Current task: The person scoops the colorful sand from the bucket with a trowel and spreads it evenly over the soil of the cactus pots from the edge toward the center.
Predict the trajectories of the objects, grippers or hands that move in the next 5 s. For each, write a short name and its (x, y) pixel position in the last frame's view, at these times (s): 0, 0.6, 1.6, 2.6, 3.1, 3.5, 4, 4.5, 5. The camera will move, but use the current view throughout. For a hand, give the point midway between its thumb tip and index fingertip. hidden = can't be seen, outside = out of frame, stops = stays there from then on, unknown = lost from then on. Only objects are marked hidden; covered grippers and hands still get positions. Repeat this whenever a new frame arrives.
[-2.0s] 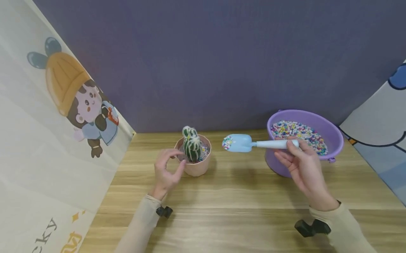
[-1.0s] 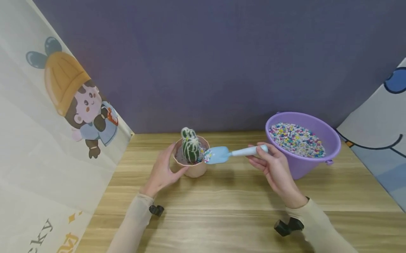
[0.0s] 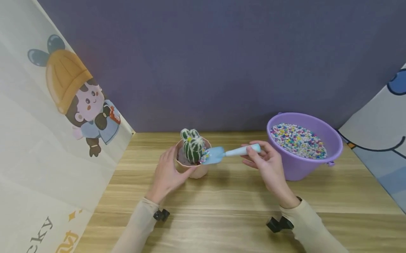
right hand: (251, 147) (247, 146) (247, 146) (244, 147) stops

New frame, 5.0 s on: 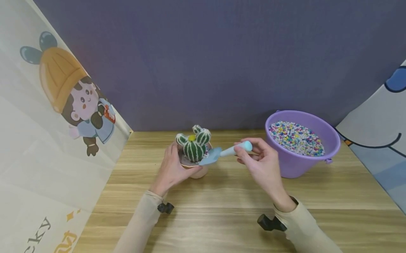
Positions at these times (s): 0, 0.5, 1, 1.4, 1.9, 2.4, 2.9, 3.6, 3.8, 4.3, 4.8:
light blue trowel: (225, 153) (224, 152) (224, 152) (226, 151) (231, 149) (244, 147) (259, 146) (281, 145) (291, 143) (311, 140) (322, 136)
left hand: (191, 154) (194, 156) (190, 154) (191, 154) (193, 154) (192, 152) (188, 149) (192, 148) (204, 152) (231, 157) (247, 148)
right hand: (241, 146) (240, 146) (240, 145) (240, 144) (249, 143) (267, 140) (287, 138) (316, 137) (327, 135) (349, 133) (364, 128)

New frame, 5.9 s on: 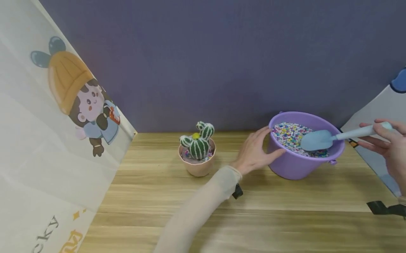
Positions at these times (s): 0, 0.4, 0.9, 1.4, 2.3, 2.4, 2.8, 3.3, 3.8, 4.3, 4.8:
light blue trowel: (344, 136) (355, 133) (328, 138) (326, 137) (327, 134) (327, 134) (325, 134) (320, 135) (317, 138) (307, 141) (298, 142)
left hand: (282, 138) (283, 138) (282, 139) (282, 138) (281, 138) (280, 138) (273, 139) (263, 140) (253, 143) (243, 149) (216, 155)
right hand: (381, 123) (388, 119) (358, 133) (363, 135) unknown

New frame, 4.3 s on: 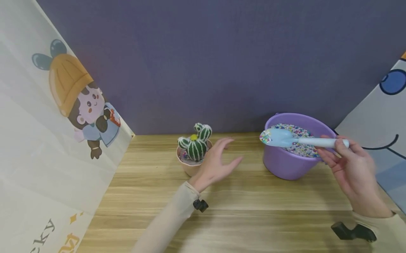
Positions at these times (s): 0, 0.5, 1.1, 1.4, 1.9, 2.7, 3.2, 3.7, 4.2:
light blue trowel: (303, 141) (293, 142) (277, 147) (267, 148) (249, 152) (233, 157) (231, 154) stops
left hand: (240, 149) (214, 155) (179, 152) (176, 151) (183, 154) (187, 157) (190, 156) stops
right hand: (344, 142) (332, 142) (313, 146) (300, 146) (279, 149) (258, 150) (253, 148) stops

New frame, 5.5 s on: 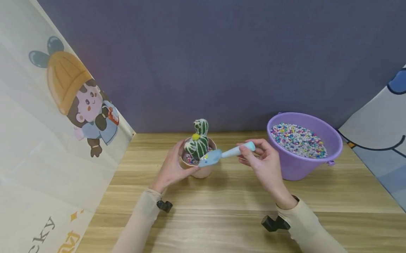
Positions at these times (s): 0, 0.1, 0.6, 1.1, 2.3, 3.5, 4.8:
light blue trowel: (226, 153) (225, 153) (226, 153) (228, 151) (248, 144) (297, 131) hidden
left hand: (193, 154) (194, 154) (196, 156) (199, 155) (203, 151) (249, 150) unknown
right hand: (245, 146) (244, 146) (244, 145) (245, 143) (274, 130) (335, 120) unknown

